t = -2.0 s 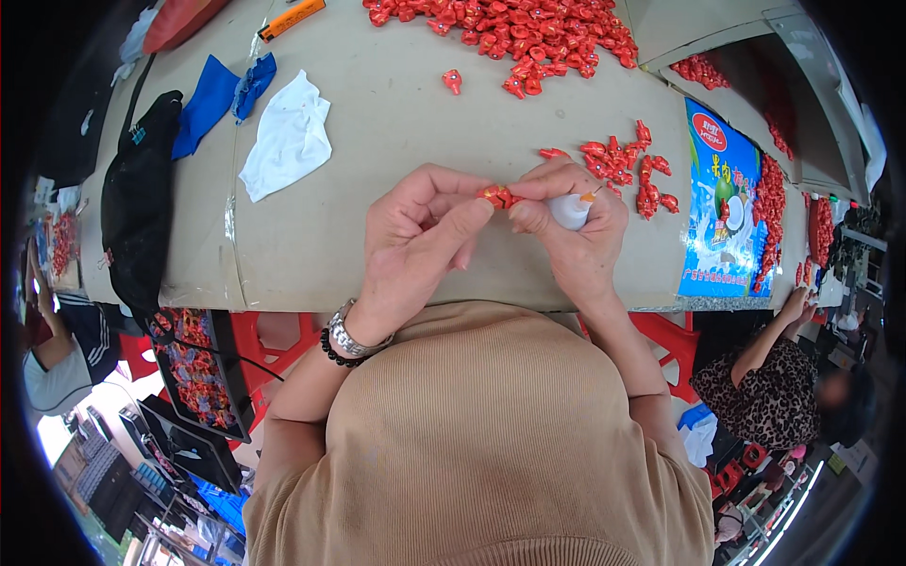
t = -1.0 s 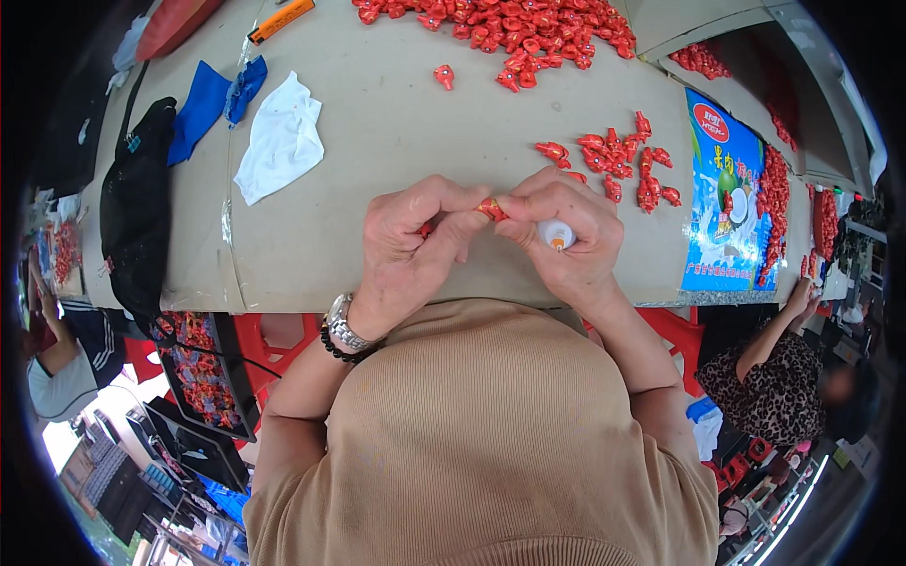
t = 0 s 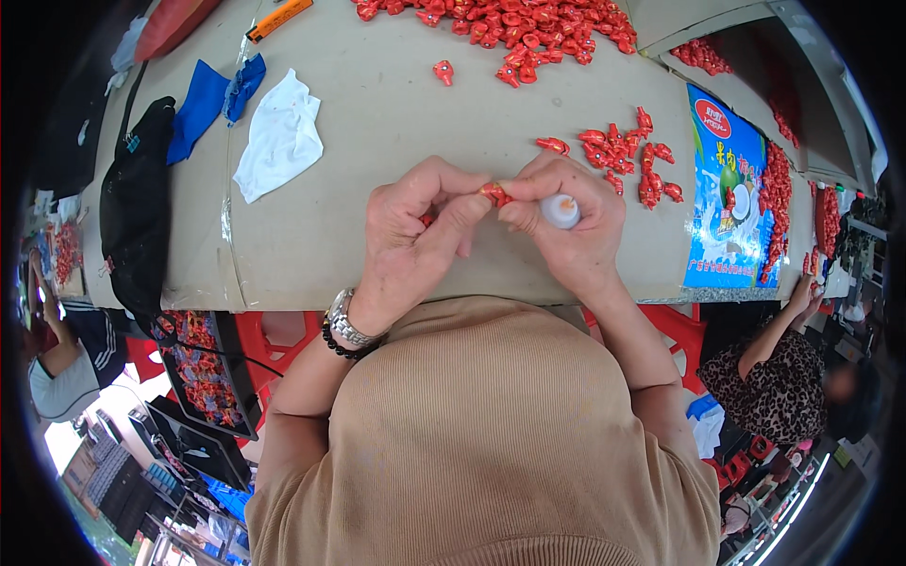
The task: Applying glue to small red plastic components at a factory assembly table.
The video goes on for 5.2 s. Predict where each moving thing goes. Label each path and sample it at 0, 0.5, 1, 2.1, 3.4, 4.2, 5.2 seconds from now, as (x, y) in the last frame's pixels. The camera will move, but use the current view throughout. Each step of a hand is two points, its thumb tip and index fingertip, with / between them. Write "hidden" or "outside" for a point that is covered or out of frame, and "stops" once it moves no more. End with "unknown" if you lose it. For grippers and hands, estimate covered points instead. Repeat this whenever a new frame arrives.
small white glue bottle with needle tip: (561, 211) (574, 194) (569, 202) (598, 197) (627, 182) (601, 207) (596, 202)
joined red plastic figure: (495, 194) (502, 191) (496, 197) (551, 188) (560, 193) stops
small red plastic half piece: hidden hidden hidden (461, 175) (473, 162) (483, 167) (485, 169)
left hand: (479, 196)/(484, 193) (488, 198)/(483, 191) (485, 206)/(481, 197) (454, 170)/(469, 151) (435, 148)/(480, 142) (455, 158)/(491, 162) (457, 161)/(494, 159)
right hand: (497, 212)/(512, 190) (514, 196)/(514, 184) (508, 204)/(509, 194) (573, 196)/(580, 182) (623, 198)/(644, 170) (589, 223)/(612, 195) (577, 218)/(607, 198)

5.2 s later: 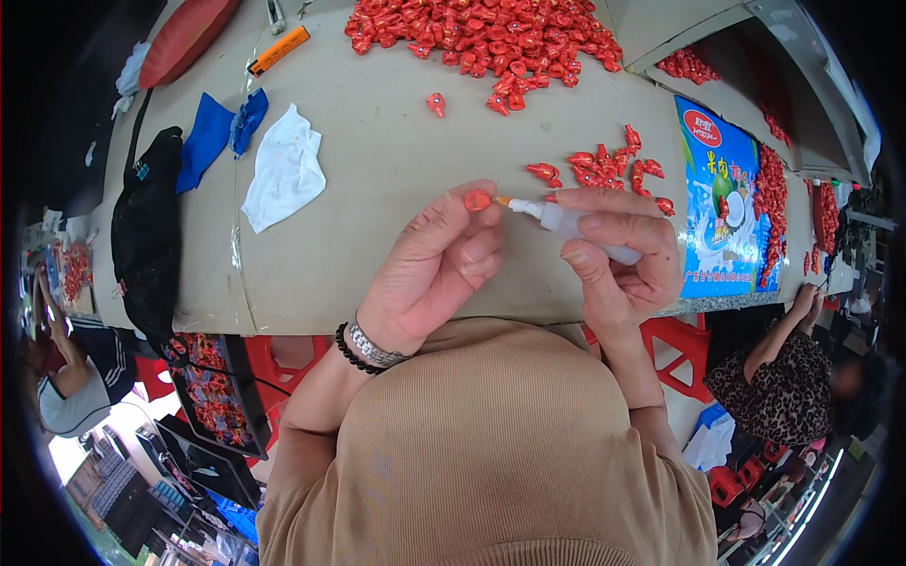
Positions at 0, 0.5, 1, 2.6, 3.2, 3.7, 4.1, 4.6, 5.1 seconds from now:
left hand: (450, 193)/(486, 189) (452, 199)/(483, 184) (457, 210)/(473, 187) (447, 210)/(451, 184) (440, 210)/(448, 189) (445, 216)/(450, 196) stops
right hand: (563, 243)/(591, 222) (564, 247)/(594, 227) (562, 250)/(595, 229) (578, 244)/(609, 220) (586, 220)/(601, 202) (585, 220)/(604, 200) (571, 221)/(592, 201) (580, 219)/(599, 199) (572, 222)/(592, 200)

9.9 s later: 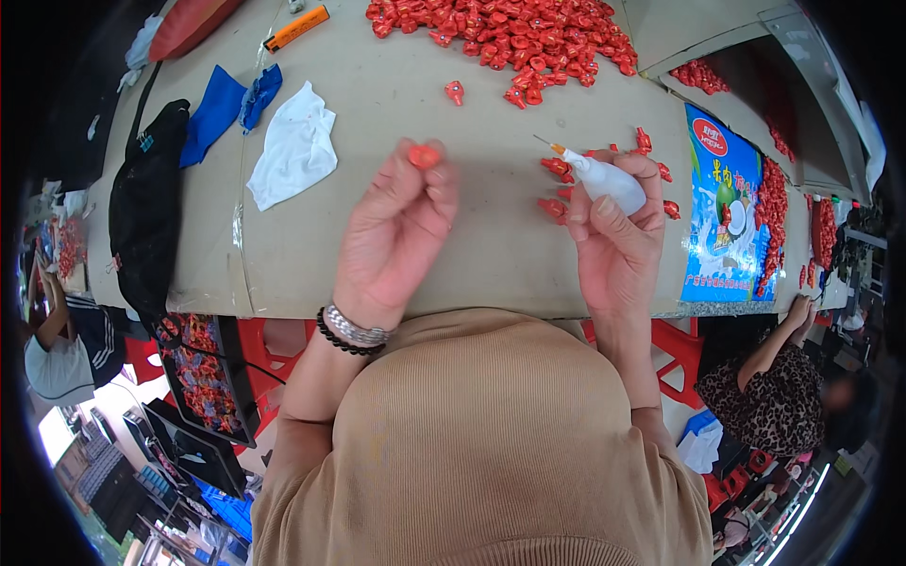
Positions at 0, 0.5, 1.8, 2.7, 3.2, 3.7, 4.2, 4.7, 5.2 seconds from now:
small white glue bottle with needle tip: (606, 181) (513, 192) (590, 183) (574, 200) (582, 171) (598, 126) (590, 153) stops
small red plastic half piece: (423, 156) (264, 145) (488, 203) (493, 209) (509, 174) (533, 114) (523, 145) stops
small red plastic half piece: hidden (438, 227) (525, 197) (511, 207) (525, 168) (548, 109) (539, 141) stops
left hand: (397, 165)/(408, 146) (244, 159)/(257, 137) (465, 204)/(482, 189) (489, 215)/(488, 197) (508, 179)/(504, 167) (529, 118)/(523, 115) (519, 151)/(506, 143) stops
right hand: (603, 198)/(618, 158) (490, 218)/(501, 179) (527, 195)/(536, 182) (513, 206)/(526, 199) (532, 168)/(544, 169) (553, 110)/(560, 120) (543, 140)/(547, 147) stops

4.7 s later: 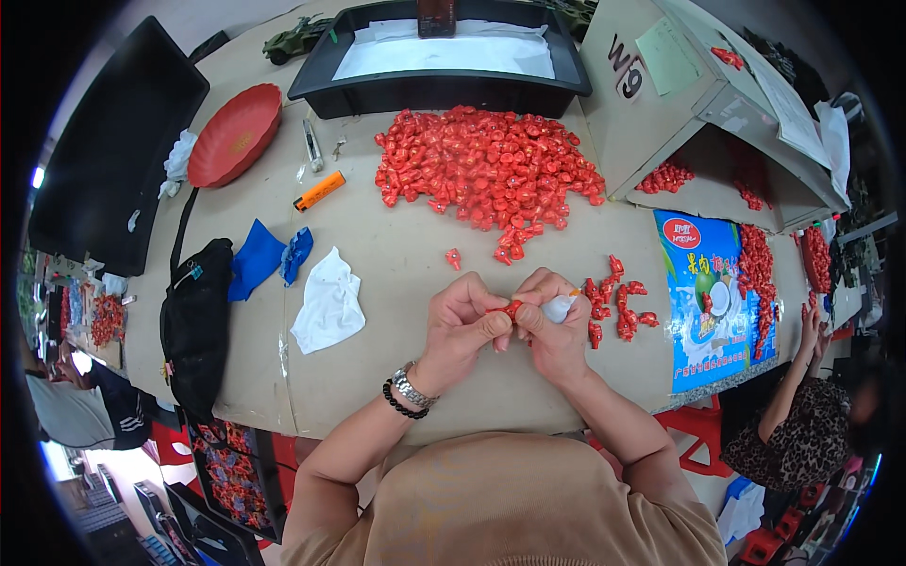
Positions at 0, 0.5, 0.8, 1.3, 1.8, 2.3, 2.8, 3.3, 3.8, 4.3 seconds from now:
small white glue bottle with needle tip: (558, 307) (556, 305) (557, 303) (557, 295) (556, 296) (556, 291) (545, 307) stops
small red plastic half piece: (508, 308) (507, 308) (508, 306) (510, 299) (509, 298) (510, 294) (494, 281) stops
small red plastic half piece: (515, 307) (515, 305) (516, 303) (517, 297) (515, 297) (516, 293) (499, 291) stops
left hand: (504, 318)/(492, 310) (503, 314)/(491, 307) (502, 311)/(493, 306) (499, 301)/(499, 297) (506, 302)/(512, 280) (502, 304)/(516, 288) (493, 296)/(497, 280) stops
right hand: (521, 305)/(524, 307) (518, 303)/(522, 305) (520, 302)/(524, 304) (522, 293)/(524, 296) (517, 297)/(522, 293) (513, 297)/(525, 273) (500, 309)/(514, 287) (493, 318)/(506, 291) stops

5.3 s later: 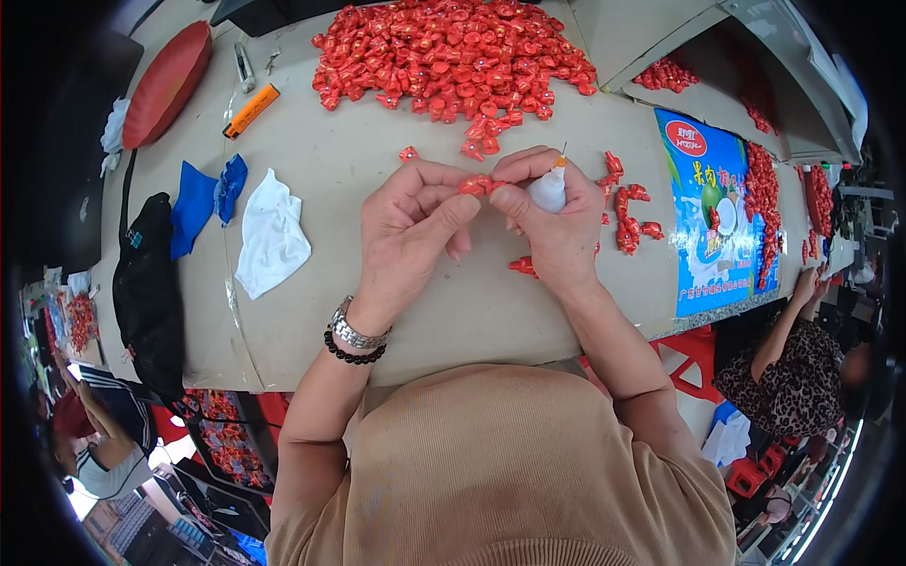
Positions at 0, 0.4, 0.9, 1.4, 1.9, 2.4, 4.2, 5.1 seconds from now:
small white glue bottle with needle tip: (548, 190) (542, 201) (540, 220) (547, 199) (543, 203) (536, 208) (567, 192) (653, 219)
small red plastic half piece: (487, 185) (481, 194) (479, 203) (485, 188) (483, 193) (478, 197) (483, 176) (552, 245)
left hand: (475, 200)/(468, 183) (466, 206)/(468, 190) (465, 207)/(470, 195) (461, 191)/(473, 187) (455, 192)/(465, 195) (452, 191)/(462, 199) (460, 187)/(465, 198) (560, 292)/(573, 192)
right hand: (489, 189)/(501, 176) (483, 206)/(495, 188) (479, 216)/(496, 202) (488, 201)/(499, 183) (483, 205)/(493, 185) (479, 206)/(491, 189) (521, 194)/(528, 176) (631, 213)/(632, 187)

